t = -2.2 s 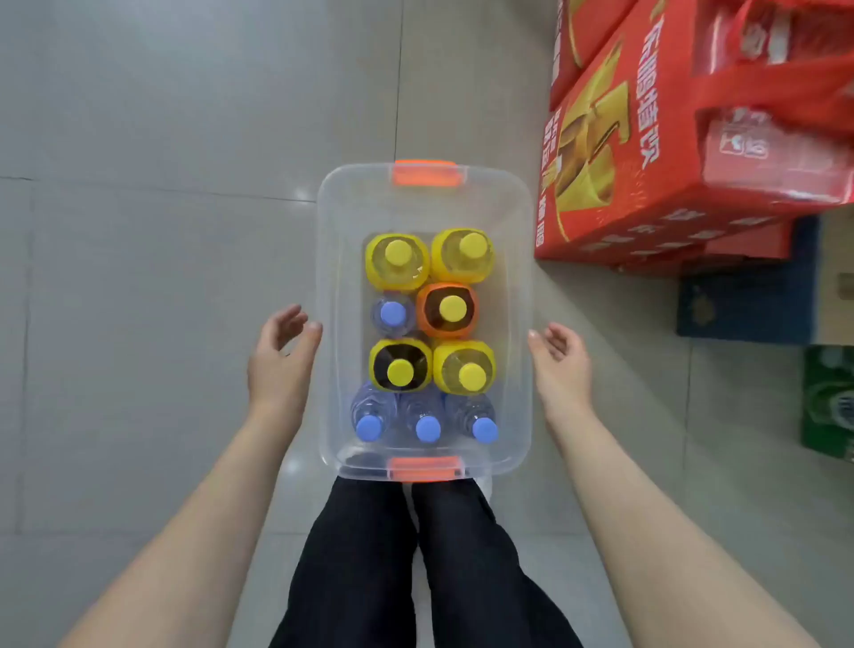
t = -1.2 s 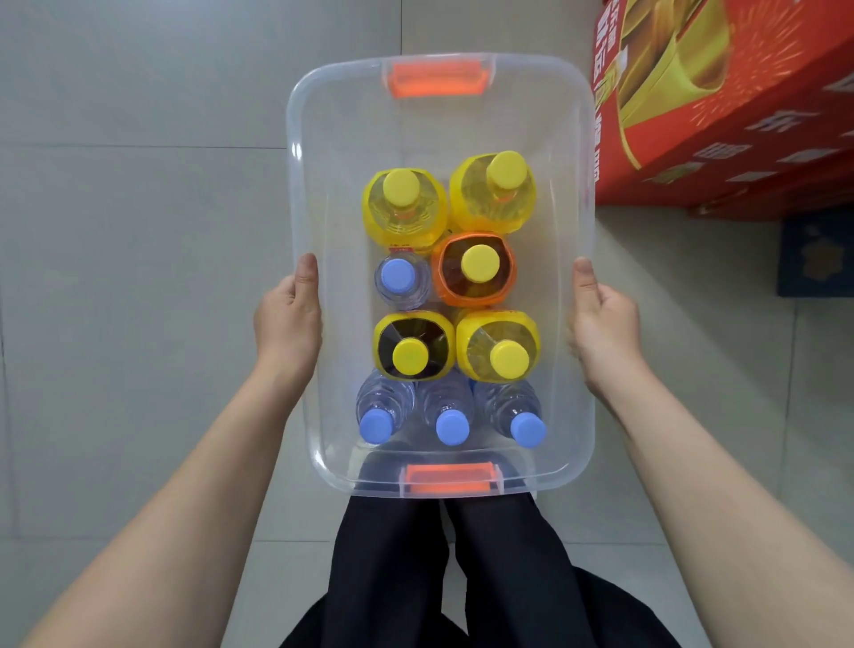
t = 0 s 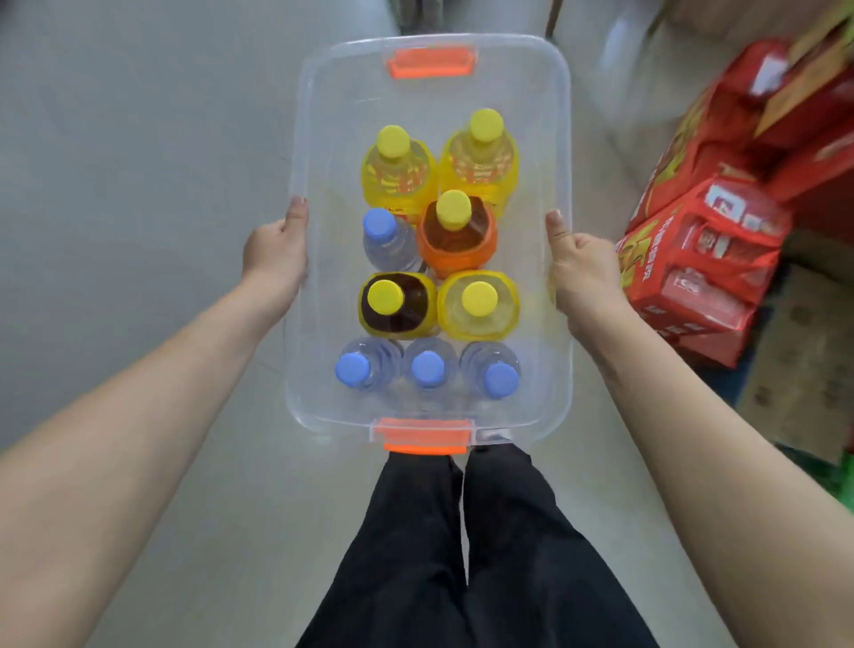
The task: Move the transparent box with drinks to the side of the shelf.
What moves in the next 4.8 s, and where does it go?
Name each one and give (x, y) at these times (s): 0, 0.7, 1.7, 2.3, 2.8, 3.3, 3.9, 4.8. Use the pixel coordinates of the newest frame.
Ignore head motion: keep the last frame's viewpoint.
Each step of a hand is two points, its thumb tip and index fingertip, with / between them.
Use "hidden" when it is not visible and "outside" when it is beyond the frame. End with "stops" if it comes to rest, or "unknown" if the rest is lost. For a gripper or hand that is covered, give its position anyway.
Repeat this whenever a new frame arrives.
transparent plastic box with orange latches: (430, 243) outside outside outside outside outside outside outside
mineral water bottle with blue cap: (491, 369) (312, 516) outside outside outside outside outside outside
mineral water bottle with blue cap: (430, 363) (201, 604) outside outside outside outside outside outside
mineral water bottle with blue cap: (367, 363) outside outside outside outside outside outside outside
left hand: (298, 191)/(291, 245) outside outside outside outside outside outside outside
right hand: (549, 206)/(572, 256) (5, 85)/(169, 201) outside outside outside outside outside outside

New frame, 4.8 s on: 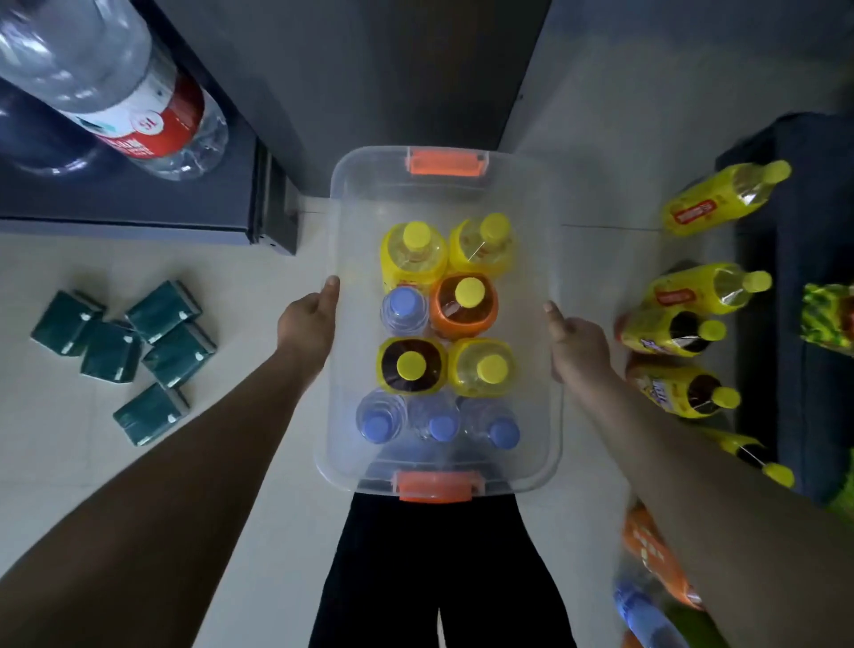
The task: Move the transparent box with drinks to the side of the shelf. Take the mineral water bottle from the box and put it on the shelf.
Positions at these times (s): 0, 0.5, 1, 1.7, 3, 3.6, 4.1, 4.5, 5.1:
transparent plastic box with orange latches: (443, 325) (422, 301) (436, 304) (436, 304) (436, 304) (436, 304) hidden hidden hidden
mineral water bottle with blue cap: (491, 424) (467, 387) (469, 385) (469, 385) (561, 370) hidden hidden hidden hidden
mineral water bottle with blue cap: (435, 418) (425, 385) (427, 385) (427, 385) (427, 385) hidden hidden hidden hidden
mineral water bottle with blue cap: (382, 417) (386, 386) (388, 385) (388, 385) (388, 385) hidden hidden hidden hidden
left hand: (331, 275)/(330, 323) (340, 282)/(340, 318) (341, 295)/(335, 315) (357, 377)/(365, 374) (431, 378)/(436, 375) unknown
right hand: (548, 300)/(555, 350) (505, 289)/(512, 324) (497, 301)/(504, 319) (465, 396)/(482, 374) (586, 347)/(604, 308) unknown

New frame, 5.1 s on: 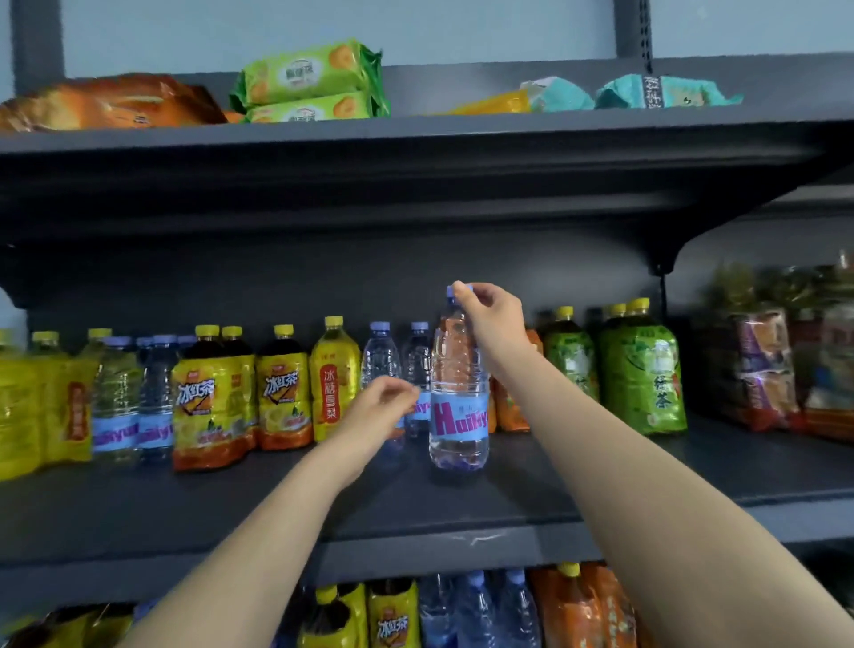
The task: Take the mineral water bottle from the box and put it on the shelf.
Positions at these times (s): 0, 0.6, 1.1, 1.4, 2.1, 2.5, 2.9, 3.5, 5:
mineral water bottle with blue cap: (459, 381) (423, 392) (422, 390) (425, 390) (424, 387) (425, 386) (422, 386) (422, 386) hidden
left hand: (417, 384)/(418, 387) (406, 396)/(397, 396) (417, 392)/(402, 389) (419, 397)/(404, 391) (416, 394)/(406, 390) (422, 402)/(412, 399) (400, 399)/(395, 398) (234, 455)/(242, 457) unknown
right hand: (452, 283)/(453, 293) (411, 328)/(422, 326) (414, 373)/(424, 352) (411, 374)/(428, 353) (415, 381)/(434, 352) (414, 382)/(435, 351) (422, 378)/(444, 363) (395, 413)/(405, 391) unknown

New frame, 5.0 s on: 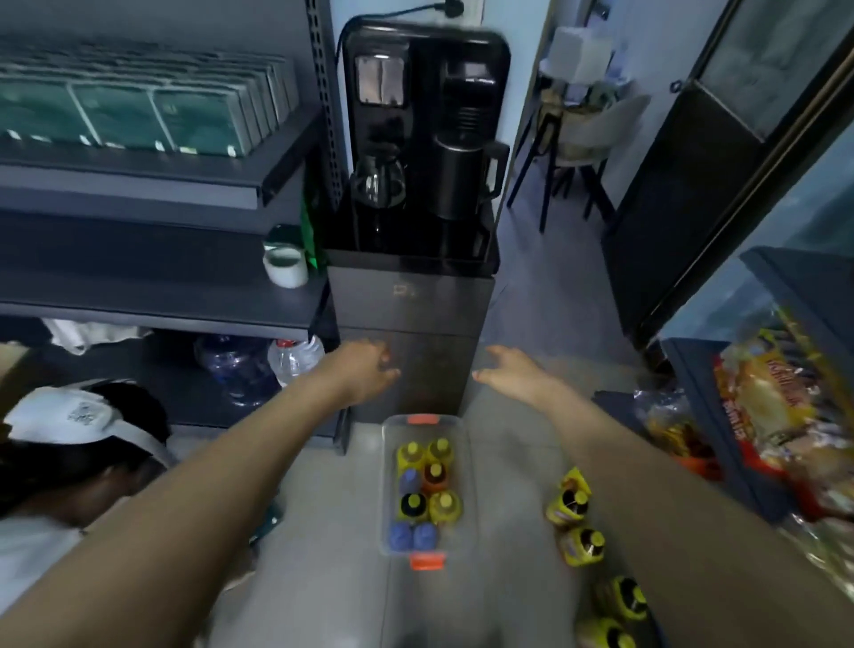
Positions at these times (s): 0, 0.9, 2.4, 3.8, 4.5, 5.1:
mineral water bottle with blue cap: (424, 536) (424, 536) (427, 527) (639, 300) hidden hidden
left hand: (397, 367)/(381, 358) (410, 484)/(400, 482) (401, 527)/(397, 520) (551, 300)/(545, 291) outside unknown
right hand: (472, 370)/(487, 345) (447, 486)/(450, 476) (425, 534)/(430, 519) (690, 241)/(699, 242) unknown

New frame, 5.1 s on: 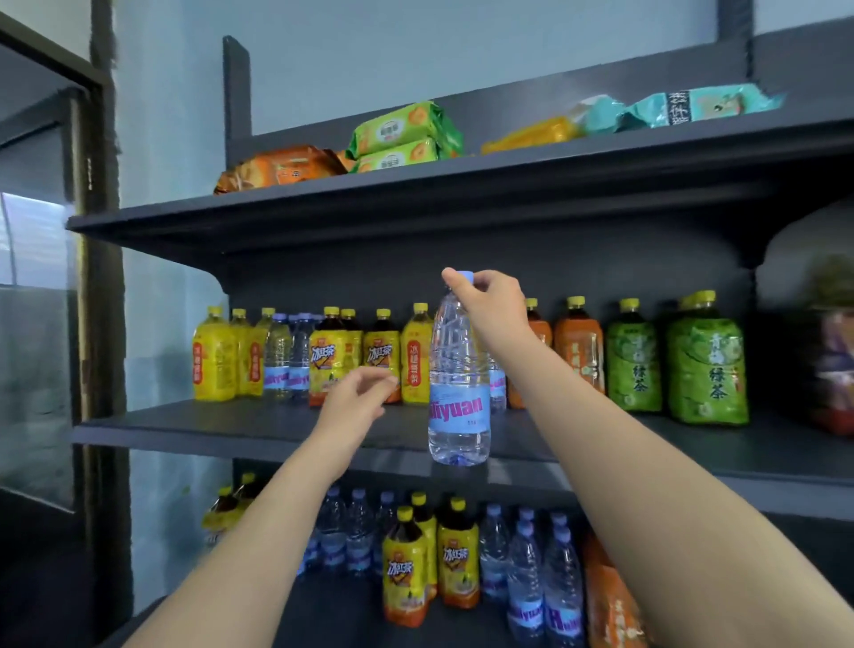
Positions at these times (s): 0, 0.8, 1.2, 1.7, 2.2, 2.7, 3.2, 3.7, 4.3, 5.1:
mineral water bottle with blue cap: (459, 371) (451, 362) (452, 366) (437, 365) (446, 365) (444, 365) (441, 363) (441, 363) hidden hidden
left hand: (391, 375)/(396, 374) (418, 356)/(418, 354) (423, 370)/(422, 369) (415, 371)/(414, 371) (416, 370)/(416, 371) (407, 369)/(409, 369) (384, 373)/(386, 374) (355, 418)/(358, 420) unknown
right hand: (448, 266)/(457, 297) (445, 299)/(453, 313) (442, 312)/(453, 331) (422, 317)/(445, 335) (430, 317)/(450, 332) (435, 315)/(445, 329) (444, 342)/(466, 343) (458, 390)/(471, 385) outside unknown

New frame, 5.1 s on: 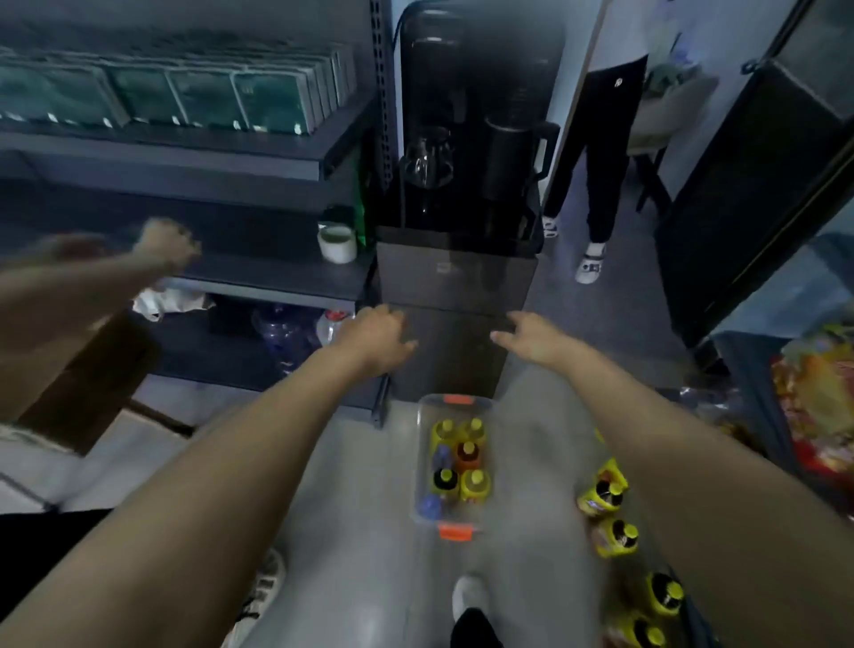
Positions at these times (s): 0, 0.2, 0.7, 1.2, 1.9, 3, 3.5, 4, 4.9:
mineral water bottle with blue cap: (430, 506) (430, 506) (430, 506) (430, 506) (429, 502) (480, 405) (648, 325) outside hidden
left hand: (417, 338)/(399, 322) (435, 363)/(419, 350) (440, 433)/(429, 420) (417, 479)/(412, 469) (414, 490)/(412, 481) (446, 402)/(446, 393) (590, 331)/(588, 316) outside unknown
right hand: (491, 330)/(511, 310) (490, 357)/(502, 340) (479, 436)/(484, 425) (450, 494)/(457, 481) (425, 508)/(430, 494) (491, 397)/(497, 385) (693, 280)/(699, 272) unknown

